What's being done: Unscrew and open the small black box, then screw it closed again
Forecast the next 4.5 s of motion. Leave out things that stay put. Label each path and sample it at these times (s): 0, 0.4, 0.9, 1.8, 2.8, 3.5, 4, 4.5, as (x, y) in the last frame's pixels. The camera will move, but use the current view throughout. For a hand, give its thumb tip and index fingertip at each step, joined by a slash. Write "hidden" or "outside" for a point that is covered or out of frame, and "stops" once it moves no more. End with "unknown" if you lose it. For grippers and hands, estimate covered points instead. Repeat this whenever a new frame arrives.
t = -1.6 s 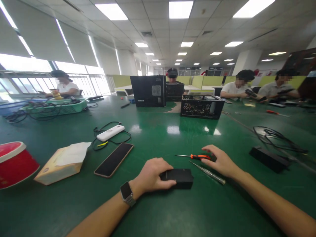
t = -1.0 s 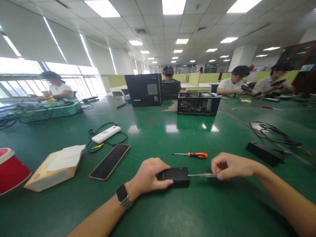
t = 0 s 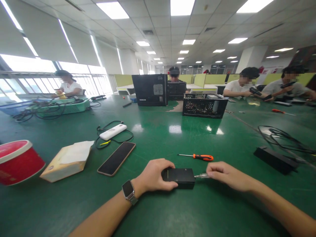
small black box: (179, 178) (179, 180) (179, 180) (177, 179) (177, 179) (192, 149) (217, 147) (244, 144)
black box lid: (179, 174) (180, 170) (175, 158) (174, 147) (178, 173) hidden hidden hidden
clear-handled tester screwdriver: (204, 176) (198, 177) (209, 176) (216, 177) stops
small black box: (275, 160) (275, 160) (275, 160) (275, 160) (275, 160) (275, 160) (275, 160) (235, 168)
left hand: (175, 186)/(174, 171) (176, 186)/(174, 172) (176, 187)/(175, 173) (174, 155)/(174, 146) (172, 189)/(171, 170) (167, 163)/(164, 158) (165, 161)/(163, 158) (167, 163)/(166, 159)
right hand: (205, 173)/(212, 180) (202, 180)/(209, 186) (215, 183)/(224, 190) (189, 151)/(190, 153) (183, 183)/(179, 172) (198, 151)/(198, 148) unknown

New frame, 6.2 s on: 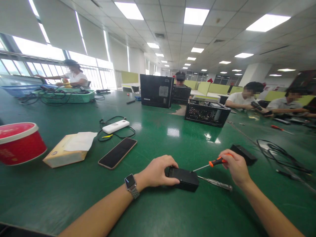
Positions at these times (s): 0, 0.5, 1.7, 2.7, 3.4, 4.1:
orange and black screwdriver: (213, 163) (220, 161) (200, 151) (199, 153) (201, 161) (193, 160)
right hand: (222, 155)/(221, 159) (228, 153)/(225, 156) (208, 149)/(200, 142) (205, 148)/(199, 139) (201, 144)/(206, 152) (199, 153)/(193, 147)

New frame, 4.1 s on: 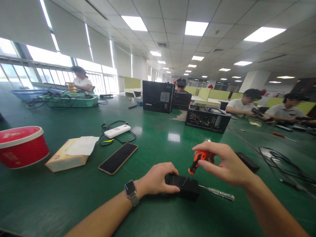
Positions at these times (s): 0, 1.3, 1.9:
orange and black screwdriver: (194, 167) (198, 171) (199, 171)
right hand: (199, 160)/(193, 153) (200, 164)/(197, 156) (201, 164)/(200, 159)

